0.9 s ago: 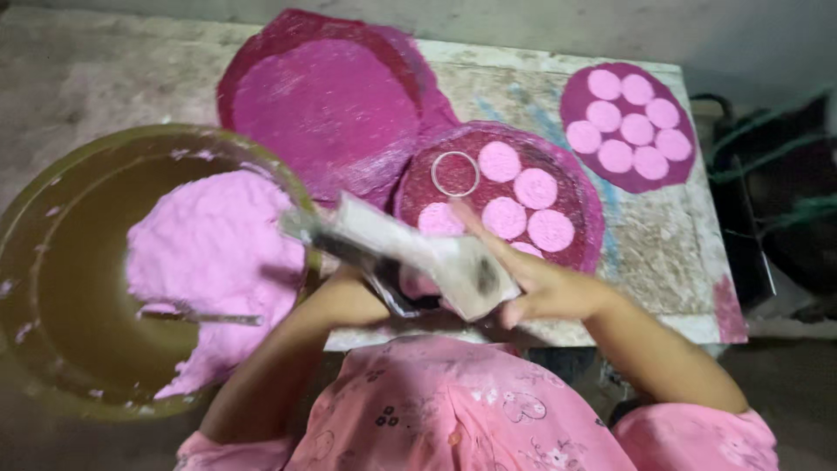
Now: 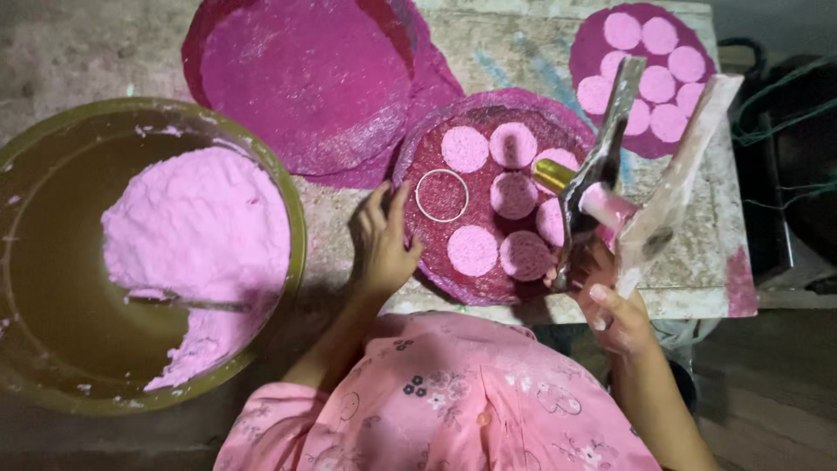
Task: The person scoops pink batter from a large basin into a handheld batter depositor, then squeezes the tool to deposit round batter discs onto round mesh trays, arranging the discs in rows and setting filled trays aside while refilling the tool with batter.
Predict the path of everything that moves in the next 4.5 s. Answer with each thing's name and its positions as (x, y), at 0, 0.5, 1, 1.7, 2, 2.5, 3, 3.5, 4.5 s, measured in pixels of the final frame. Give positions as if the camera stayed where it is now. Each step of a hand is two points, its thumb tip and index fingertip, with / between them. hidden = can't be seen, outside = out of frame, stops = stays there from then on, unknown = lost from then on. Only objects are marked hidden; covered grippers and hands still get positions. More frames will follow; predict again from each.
handheld batter press with brass barrel: (621, 203) (605, 199) (547, 205) (496, 183) (456, 185) (468, 170) (474, 174) (451, 162) (446, 85)
thin white ring mold: (442, 195) (438, 172) (444, 203) (440, 204) (440, 204) (440, 204) (440, 204) (440, 204) (376, 249)
left hand: (414, 241)/(401, 189) (438, 195)/(436, 187) (449, 198)/(450, 172) (385, 124)/(395, 102) (334, 118)/(358, 116) (378, 93)/(389, 96) (378, 104)/(393, 108) (363, 86)/(389, 86) (393, 272)/(350, 211)
right hand: (597, 293)/(580, 239) (586, 292)/(570, 236) (579, 287)/(527, 254) (562, 195)/(547, 234) (510, 198)/(513, 246) (521, 189)/(523, 216) (521, 193)/(526, 232) (503, 189)/(493, 194) (452, 137)/(465, 116)

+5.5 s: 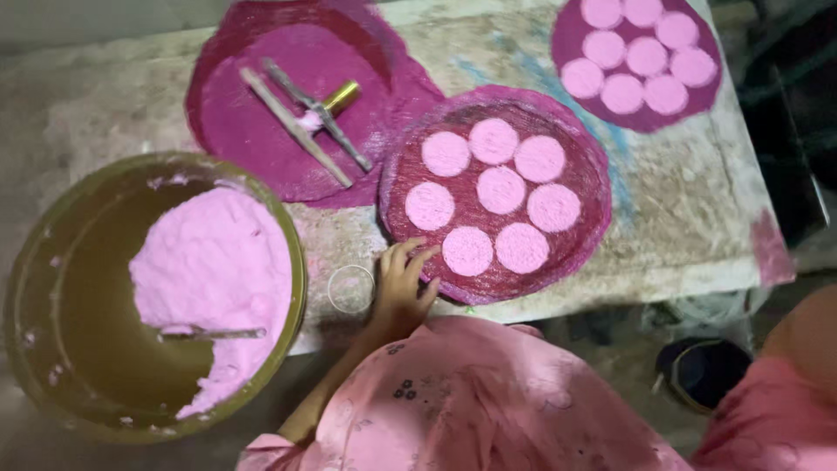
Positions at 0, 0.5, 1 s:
left hand: (431, 282)/(430, 249) (401, 254)/(397, 230) (397, 252)/(389, 228)

